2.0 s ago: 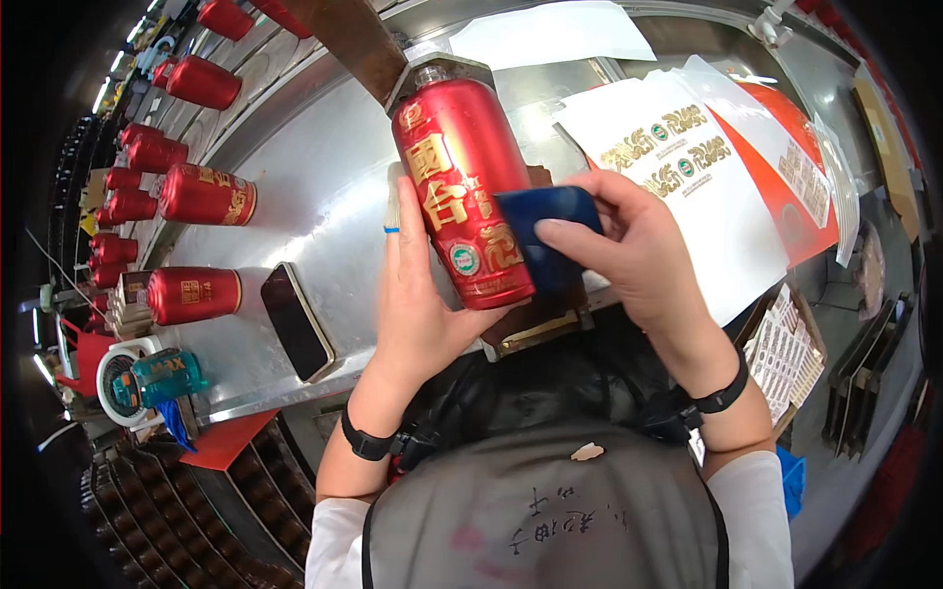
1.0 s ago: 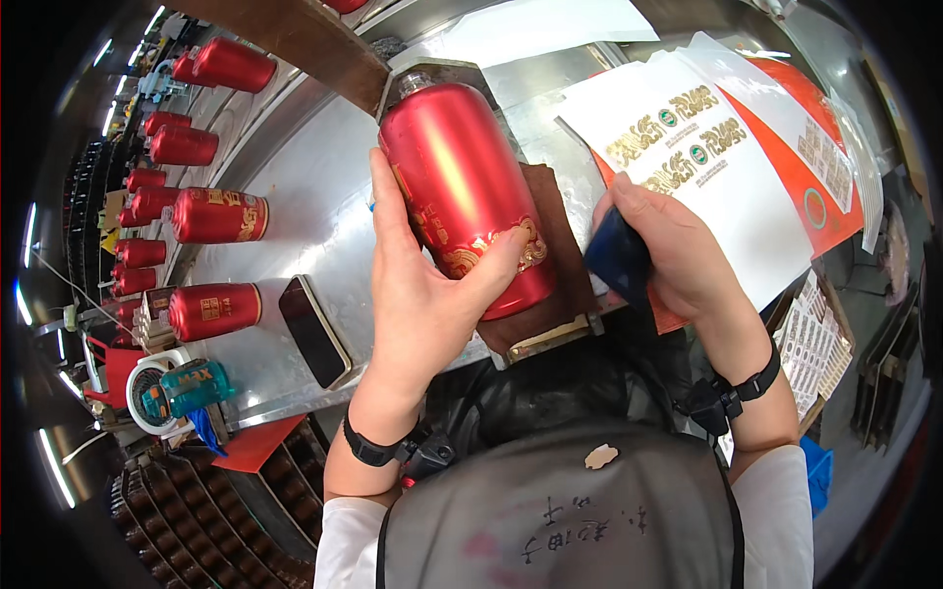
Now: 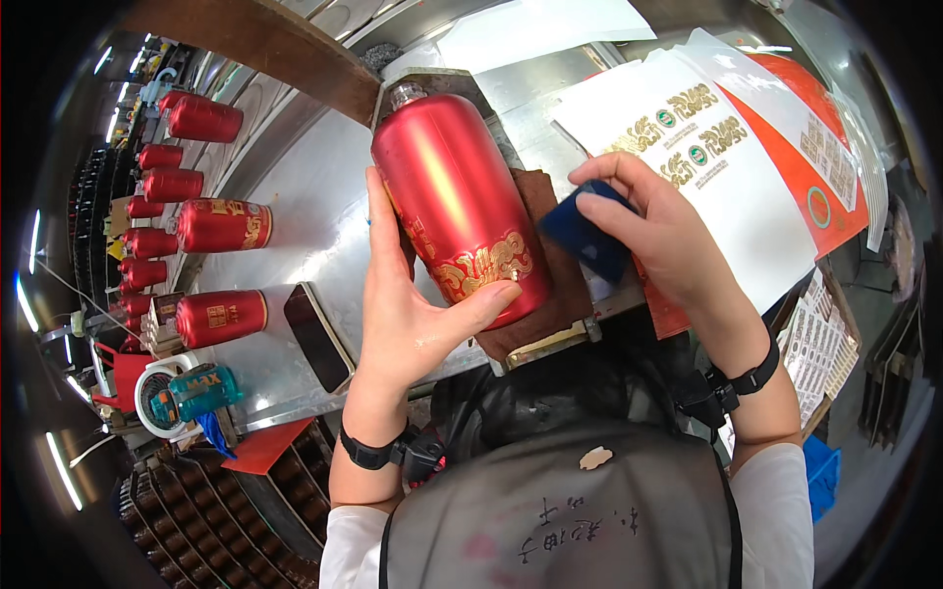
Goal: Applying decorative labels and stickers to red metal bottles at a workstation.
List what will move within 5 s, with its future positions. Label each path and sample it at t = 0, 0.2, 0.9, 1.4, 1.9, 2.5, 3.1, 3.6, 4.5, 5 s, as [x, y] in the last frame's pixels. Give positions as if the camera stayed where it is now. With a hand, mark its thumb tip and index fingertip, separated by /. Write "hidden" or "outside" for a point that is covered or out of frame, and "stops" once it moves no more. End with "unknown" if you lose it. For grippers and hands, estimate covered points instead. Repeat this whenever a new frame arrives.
blue plastic squeegee: [591, 230] [582, 242] [593, 293] [583, 313] [587, 301] [566, 204] [570, 238] [555, 256] [637, 238] [634, 239]
left hand: [510, 286]/[377, 168] [500, 280]/[382, 169] [501, 252]/[377, 172] [509, 268]/[391, 177] [502, 261]/[392, 179] [533, 313]/[383, 189] [516, 306]/[386, 195] [519, 306]/[391, 205] [521, 291]/[408, 192] [480, 260]/[417, 183]
right hand: [584, 195]/[574, 189] [579, 218]/[567, 196] [548, 221]/[540, 247] [525, 260]/[536, 253] [533, 242]/[548, 245] [559, 207]/[554, 149] [560, 237]/[559, 205] [551, 264]/[542, 227] [629, 241]/[629, 200] [625, 242]/[624, 205]

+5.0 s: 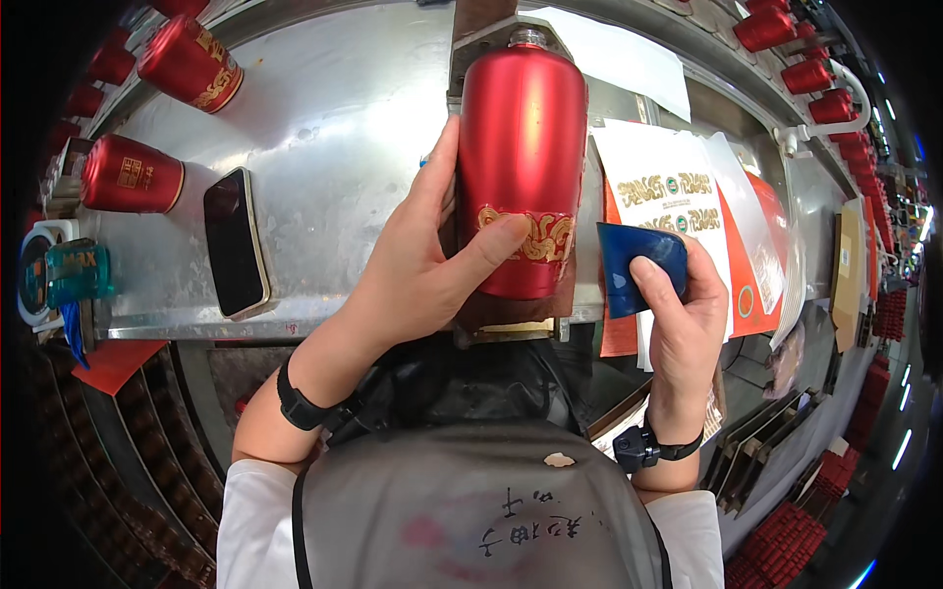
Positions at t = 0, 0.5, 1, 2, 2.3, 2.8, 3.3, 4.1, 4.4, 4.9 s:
blue plastic squeegee: [641, 267] [555, 289] [674, 279] [566, 334] [557, 328] [553, 344] [595, 276] [530, 325] [590, 217] [550, 281]
left hand: [522, 225]/[469, 119] [537, 287]/[463, 120] [528, 265]/[451, 132] [496, 257]/[464, 138] [496, 263]/[472, 137] [488, 261]/[549, 244] [522, 296]/[472, 130] [555, 300]/[475, 125] [551, 301]/[472, 121] [550, 289]/[476, 118]
right hand: [635, 265]/[643, 237] [564, 317]/[555, 268] [647, 287]/[675, 256] [573, 360]/[555, 311] [569, 355]/[546, 303] [554, 346]/[537, 319] [584, 293]/[589, 249] [572, 331]/[542, 287] [589, 226]/[598, 186] [575, 330]/[546, 274]

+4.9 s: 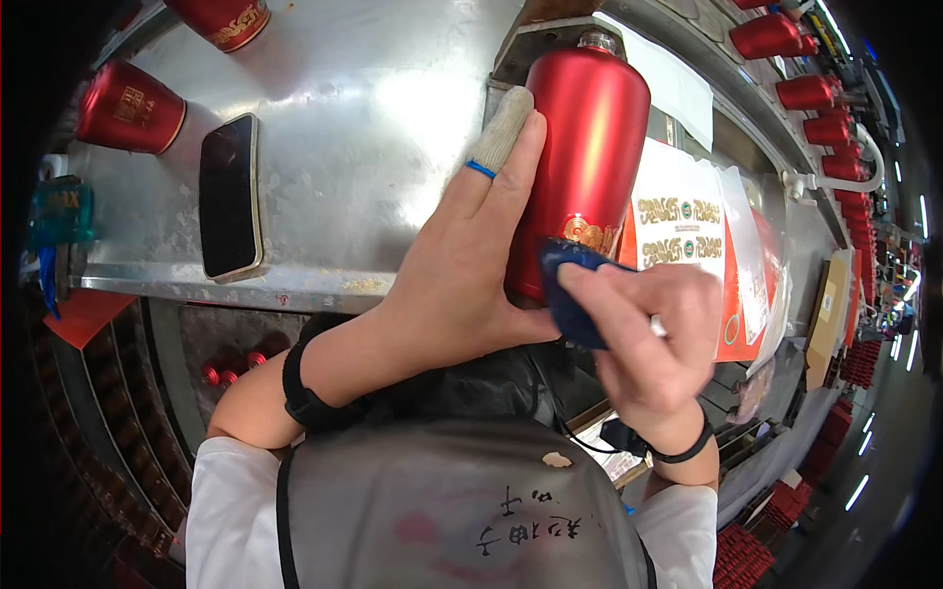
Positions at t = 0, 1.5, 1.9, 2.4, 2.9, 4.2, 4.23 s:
blue plastic squeegee: [581, 290] [659, 291] [565, 326] [640, 258] [645, 282] [579, 284] [579, 282]
left hand: [569, 296]/[539, 111] [542, 310]/[516, 112] [552, 308]/[521, 115] [537, 309]/[520, 118] [554, 311]/[542, 116] [518, 288]/[527, 136] [519, 287]/[529, 139]
right hand: [594, 341]/[582, 284] [626, 276]/[644, 244] [586, 350]/[567, 300] [627, 260]/[643, 238] [635, 271]/[650, 243] [604, 296]/[613, 258] [603, 297]/[609, 257]

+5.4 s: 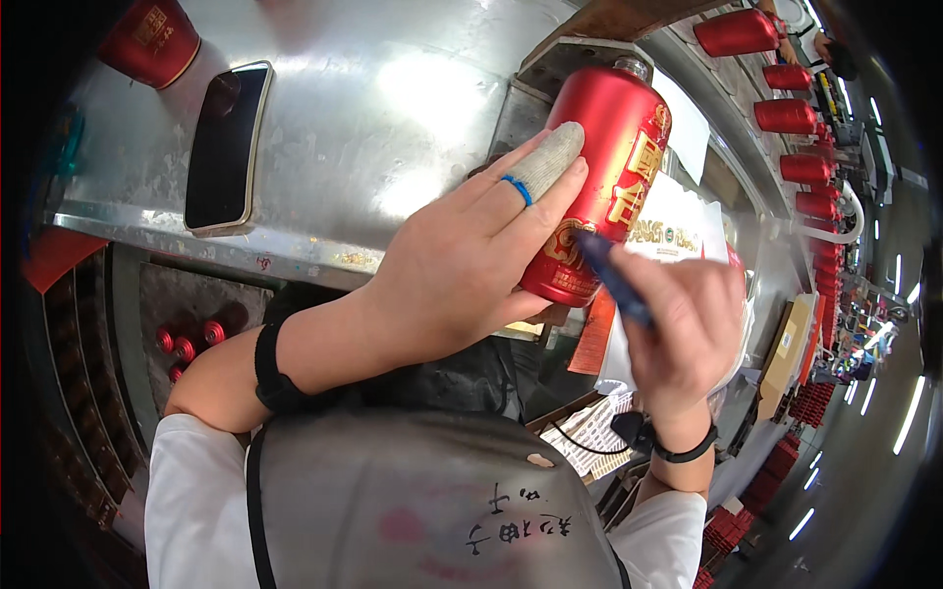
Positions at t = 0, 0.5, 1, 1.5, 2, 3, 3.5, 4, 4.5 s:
red metal bottle with gold lettering: [601, 180] [585, 178] [586, 157] [592, 171] [593, 177] [581, 177] stops
blue plastic squeegee: [611, 277] [641, 260] [679, 288] [719, 353] [727, 301] hidden hidden hidden hidden
thin gold sticker strip: hidden hidden hidden hidden hidden hidden [723, 391] [700, 385] [605, 360]
left hand: [538, 288]/[595, 171] [517, 289]/[556, 153] [530, 291]/[581, 276] [467, 289]/[500, 275] [492, 282]/[563, 229] [453, 268]/[453, 125] [407, 241]/[417, 116] [682, 492]/[788, 366] [507, 334]/[509, 329]
right hand: [622, 313]/[622, 250] [631, 253]/[640, 250] [699, 280]/[702, 255] [715, 317]/[718, 315] [718, 266]/[731, 247] [711, 394]/[702, 403] [727, 406]/[726, 417] [695, 468]/[699, 454] [676, 408]/[668, 395]

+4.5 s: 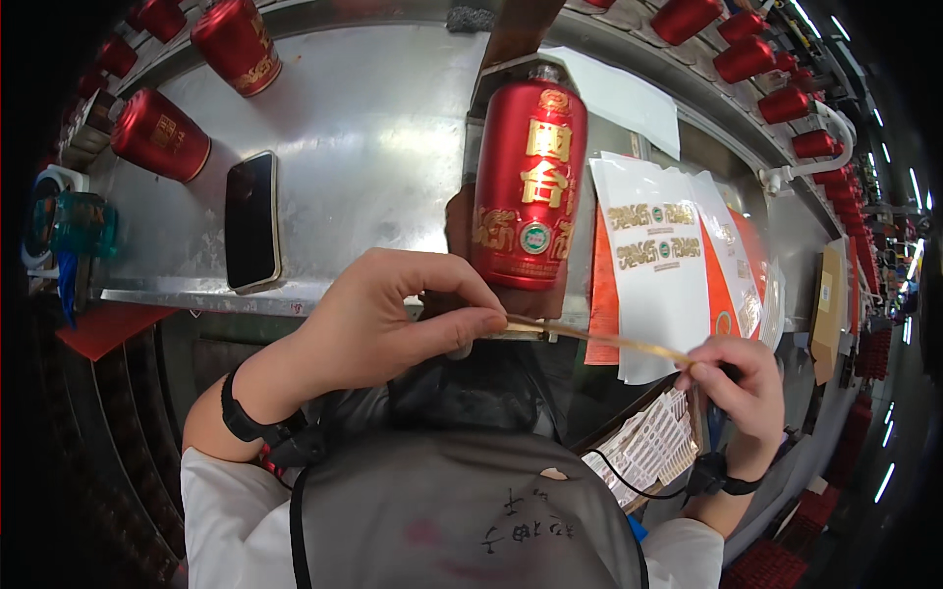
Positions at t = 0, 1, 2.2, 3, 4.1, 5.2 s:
blue plastic squeegee: hidden [588, 356] [585, 356] [611, 343] [611, 335] [604, 337]
thin gold sticker strip: [597, 337] [527, 285] [525, 285] [561, 282] [549, 279] [557, 286]
left hand: [486, 323]/[490, 321] [492, 284]/[480, 286] [487, 279]/[470, 281] [522, 292]/[483, 178] [493, 352]/[522, 335] [491, 325]/[516, 307]
right hand: [694, 377]/[684, 365] [554, 295]/[565, 296] [555, 290]/[571, 296] [585, 287]/[590, 288] [585, 289]/[588, 286] [571, 281]/[575, 286]

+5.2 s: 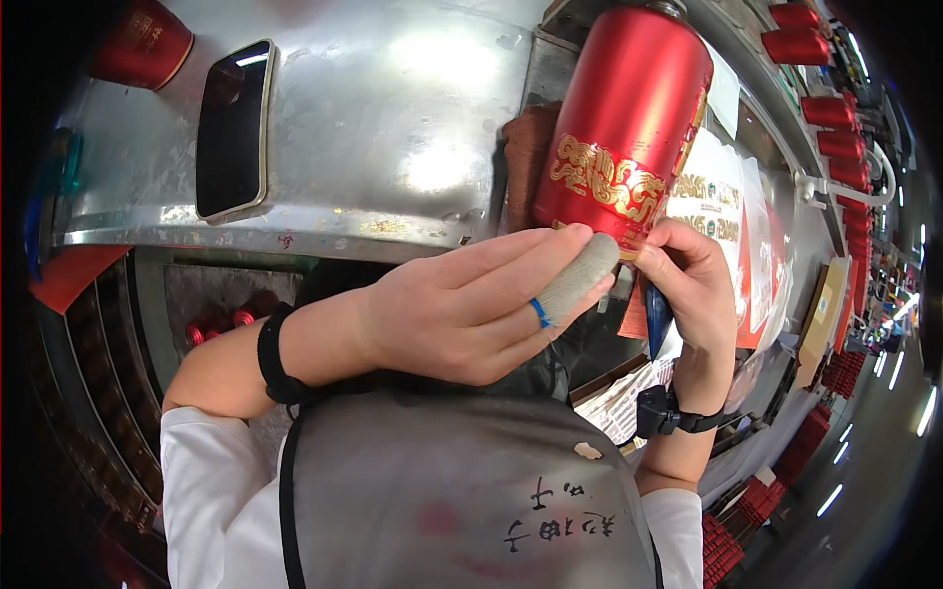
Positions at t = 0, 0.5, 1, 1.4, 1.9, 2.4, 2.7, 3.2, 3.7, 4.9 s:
blue plastic squeegee: [656, 317] [650, 324] [663, 338] [653, 330] [648, 324] [669, 339] [667, 342] [649, 328] [640, 322] [664, 335]
thin gold sticker strip: [625, 253] [611, 252] [587, 240] [576, 235] [592, 245] [596, 248] [583, 243] [566, 237] [582, 240] [577, 239]
left hand: [548, 288]/[585, 274] [585, 244]/[657, 189] [560, 232]/[610, 144] [553, 229]/[583, 134] [507, 272]/[562, 266] [563, 230]/[642, 170] [553, 230]/[606, 141] [540, 234]/[558, 126] [548, 282]/[594, 274] [550, 226]/[590, 134]
right hand: [632, 247]/[632, 253] [625, 258]/[622, 260] [638, 265]/[640, 268] [626, 254]/[629, 257] [618, 252]/[623, 258] [642, 270]/[645, 275] [645, 272]/[648, 274] [624, 252]/[627, 255] [613, 252]/[619, 257] [637, 259]/[641, 263]

